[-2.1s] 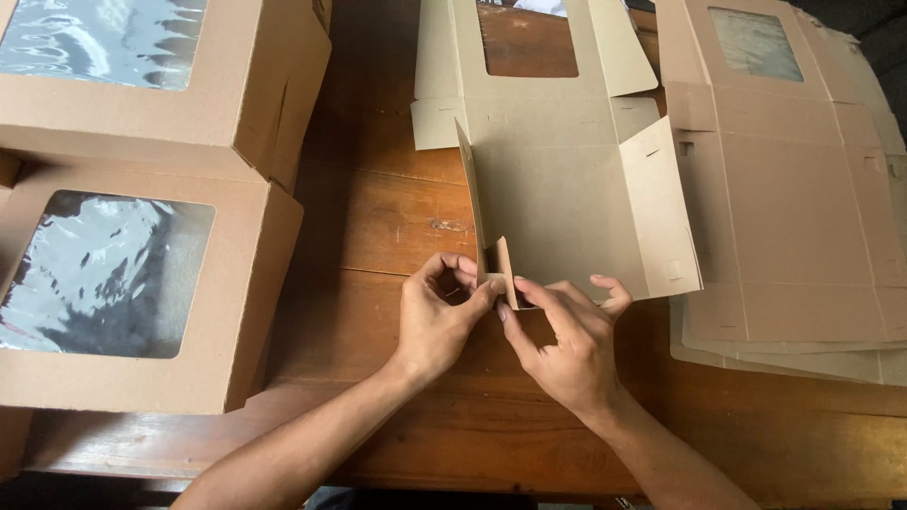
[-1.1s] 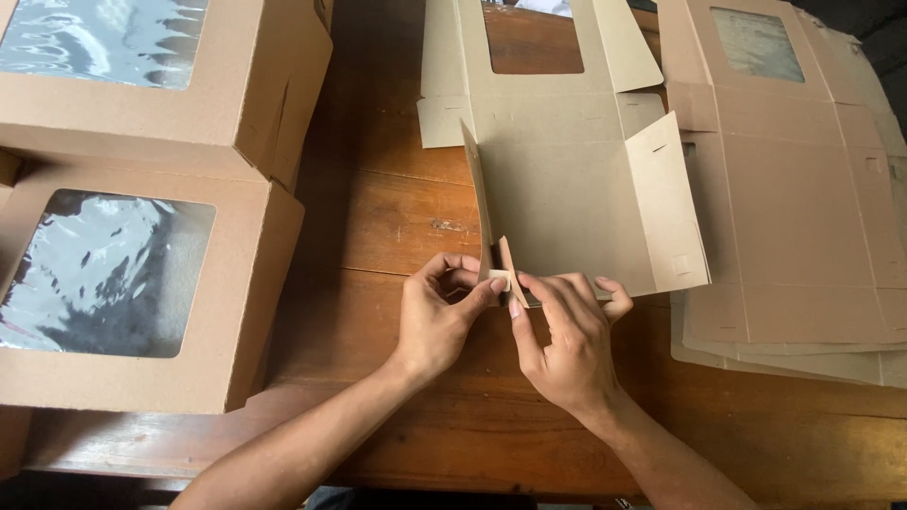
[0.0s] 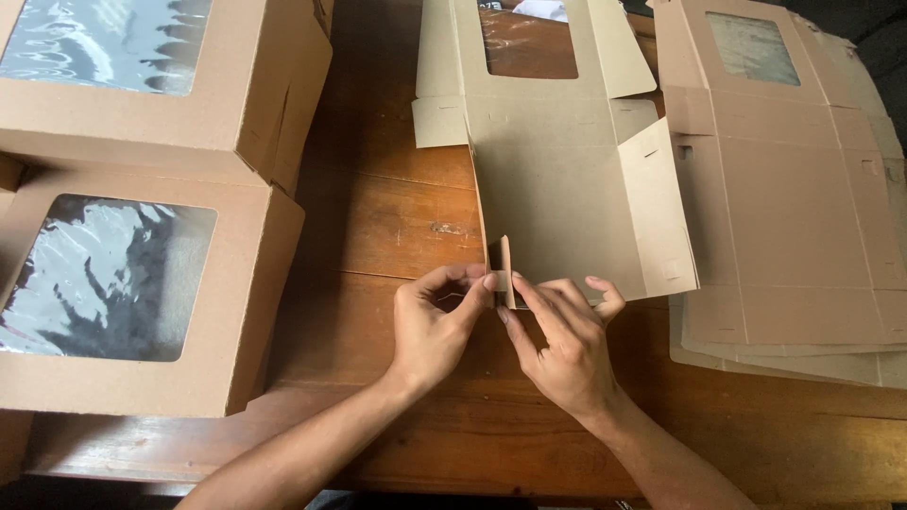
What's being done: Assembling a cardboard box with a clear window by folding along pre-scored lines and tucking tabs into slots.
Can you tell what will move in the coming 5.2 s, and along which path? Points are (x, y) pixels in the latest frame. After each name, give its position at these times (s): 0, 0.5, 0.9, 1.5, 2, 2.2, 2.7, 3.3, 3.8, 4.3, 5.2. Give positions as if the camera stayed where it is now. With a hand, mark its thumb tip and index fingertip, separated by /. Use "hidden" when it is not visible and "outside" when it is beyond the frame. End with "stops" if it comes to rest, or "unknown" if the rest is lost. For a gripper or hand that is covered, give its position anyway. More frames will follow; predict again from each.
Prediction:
brown cardboard box with clear window: (550, 150) (554, 152) (553, 155) (549, 155) (531, 165) (526, 166) (515, 174) (512, 210) (510, 214) (508, 216) (521, 213)
left hand: (500, 279)/(493, 273) (501, 281)/(500, 272) (492, 284)/(501, 276) (519, 328)/(514, 291) (469, 296)/(432, 318) (447, 309)/(414, 323) (401, 310)/(380, 322) (413, 207)/(372, 197) (408, 191)/(399, 179) (438, 224)/(413, 223) (408, 225)/(391, 176)
right hand: (500, 310)/(510, 278) (490, 318)/(511, 280) (499, 313)/(518, 292) (507, 320)/(508, 303) (498, 361)/(491, 334) (599, 332)/(591, 315) (667, 237)/(684, 221) (655, 270)/(651, 207) (634, 236)/(646, 201) (602, 259)/(624, 197) (635, 275)/(681, 192)

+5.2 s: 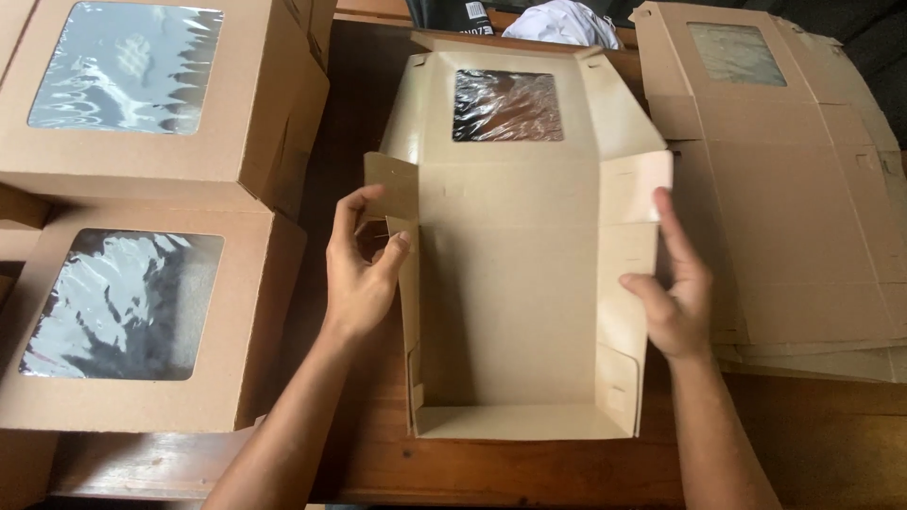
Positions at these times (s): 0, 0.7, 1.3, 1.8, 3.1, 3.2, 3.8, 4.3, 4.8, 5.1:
brown cardboard box with clear window: (507, 224) (496, 241) (499, 245) (501, 261) (483, 242) stops
left hand: (400, 241)/(382, 196) (405, 257)/(405, 173) (446, 238)/(418, 196) (446, 251)/(413, 262) (425, 263)/(390, 241) (464, 274)/(428, 236) (568, 246)/(558, 262) (550, 239)/(546, 257) (551, 238)/(549, 248) (553, 238)/(553, 251)
right hand: (623, 278)/(659, 196) (603, 278)/(614, 188) (602, 290)/(622, 181) (587, 281)/(606, 247) (560, 267)/(580, 251) (560, 263)/(576, 250) (552, 270)/(565, 258) (577, 266)/(577, 264) (581, 258)/(578, 273) (584, 249)/(570, 265)

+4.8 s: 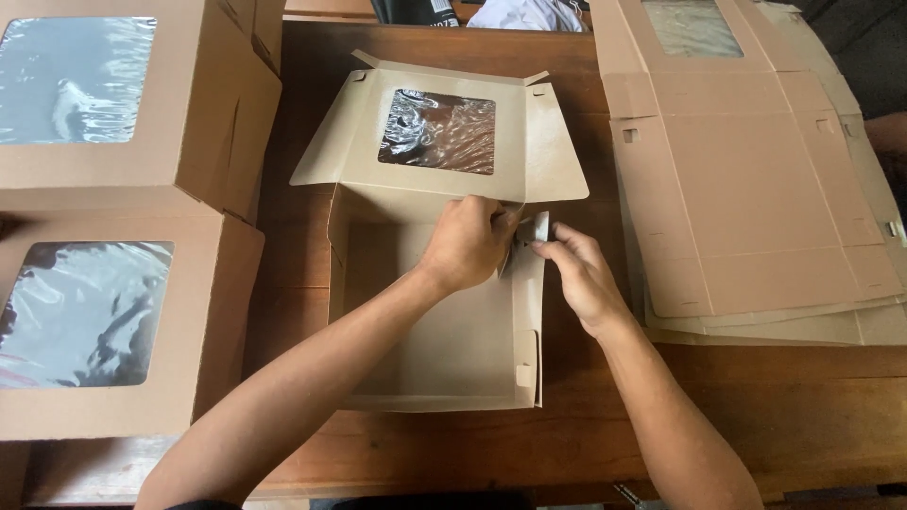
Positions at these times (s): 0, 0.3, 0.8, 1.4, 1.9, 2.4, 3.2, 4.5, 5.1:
brown cardboard box with clear window: (432, 227) (433, 226) (433, 225) (436, 227) (436, 226) (435, 229) (435, 229) (475, 221) (457, 216)
left hand: (503, 220)/(503, 231) (504, 220)/(506, 233) (518, 223)/(518, 220) (516, 253)/(532, 233) (514, 251)/(525, 228) (516, 226)/(506, 235) (514, 235)/(512, 237) (424, 184)/(406, 210) (416, 273)/(386, 246)
right hand: (525, 236)/(523, 252) (525, 227)/(513, 244) (528, 237)/(521, 249) (537, 236)/(531, 237) (530, 251)/(535, 238) (529, 254)/(533, 241) (527, 252)/(528, 239) (594, 252)/(606, 264) (530, 228)/(555, 207)

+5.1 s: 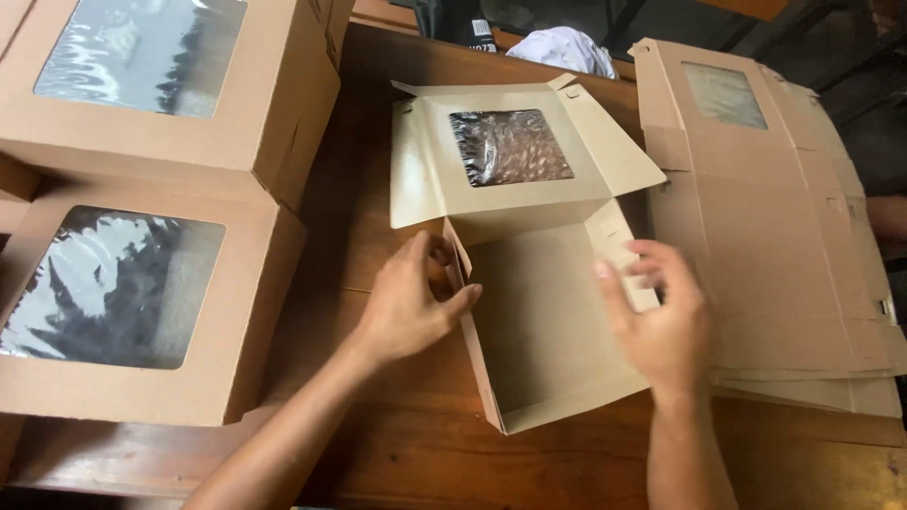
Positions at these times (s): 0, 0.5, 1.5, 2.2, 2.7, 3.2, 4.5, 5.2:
left hand: (479, 290)/(448, 259) (460, 283)/(447, 246) (451, 257)/(449, 264) (450, 256)/(444, 268) (446, 255)/(444, 267) (450, 253)/(451, 263) (442, 249)/(444, 258) (439, 248)/(447, 246)
right hand: (598, 265)/(626, 248) (483, 244)/(476, 245) (469, 266)/(462, 244) (466, 272)/(456, 242) (463, 277)/(460, 240) (472, 276)/(469, 240) (446, 292)/(437, 252) (460, 292)/(460, 224)

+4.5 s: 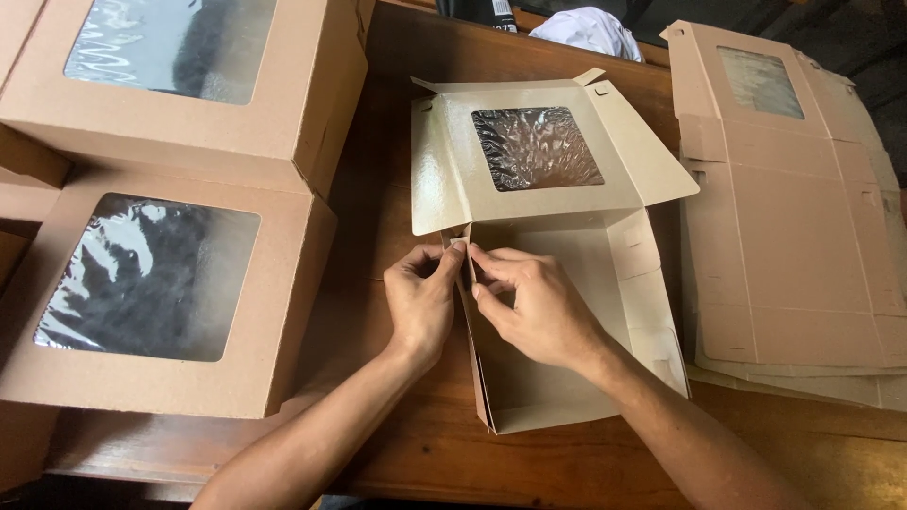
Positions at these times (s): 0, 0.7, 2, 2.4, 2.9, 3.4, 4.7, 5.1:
left hand: (467, 244)/(469, 253) (466, 243)/(472, 241) (491, 271)/(484, 234) (482, 271)/(477, 233) (482, 252)/(476, 245) (470, 246)/(445, 266) (449, 206)/(422, 203) (440, 211)/(420, 206)
right hand: (475, 288)/(464, 247) (488, 288)/(486, 218) (494, 314)/(475, 249) (489, 317)/(480, 258) (501, 311)/(483, 260) (740, 207)/(748, 193) (682, 249)/(681, 223) (674, 256)/(690, 230)

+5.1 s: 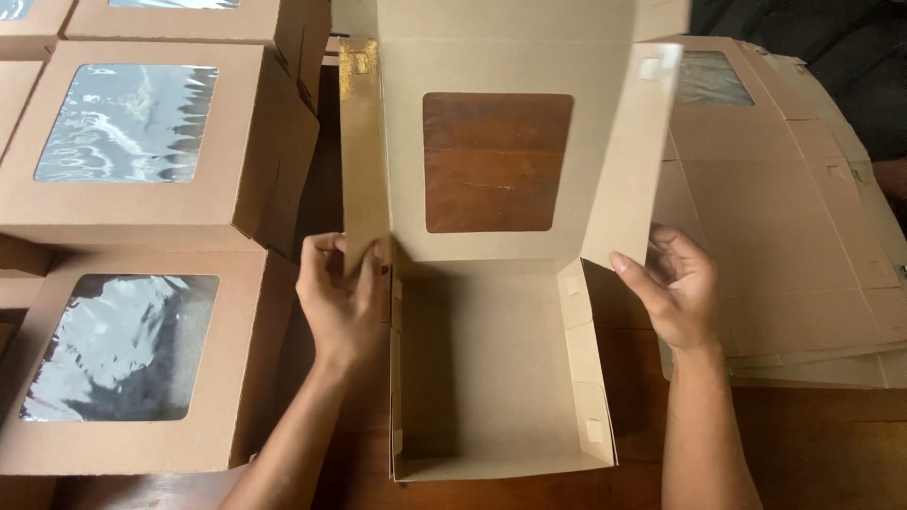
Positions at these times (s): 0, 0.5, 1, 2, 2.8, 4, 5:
brown cardboard box with clear window: (490, 272) (488, 279) (489, 321) (474, 231) (471, 229) (417, 233) (418, 235)
left hand: (377, 248)/(355, 247) (379, 262)/(384, 239) (352, 304)/(329, 260) (407, 284)/(400, 258) (404, 336)/(399, 329) (478, 342)/(484, 351) (490, 338)/(490, 332)
right hand: (615, 259)/(627, 232) (580, 268)/(597, 242) (682, 348)/(712, 262) (588, 273)/(587, 256) (598, 275)/(619, 280) (522, 303)/(511, 298) (514, 326)/(514, 315)

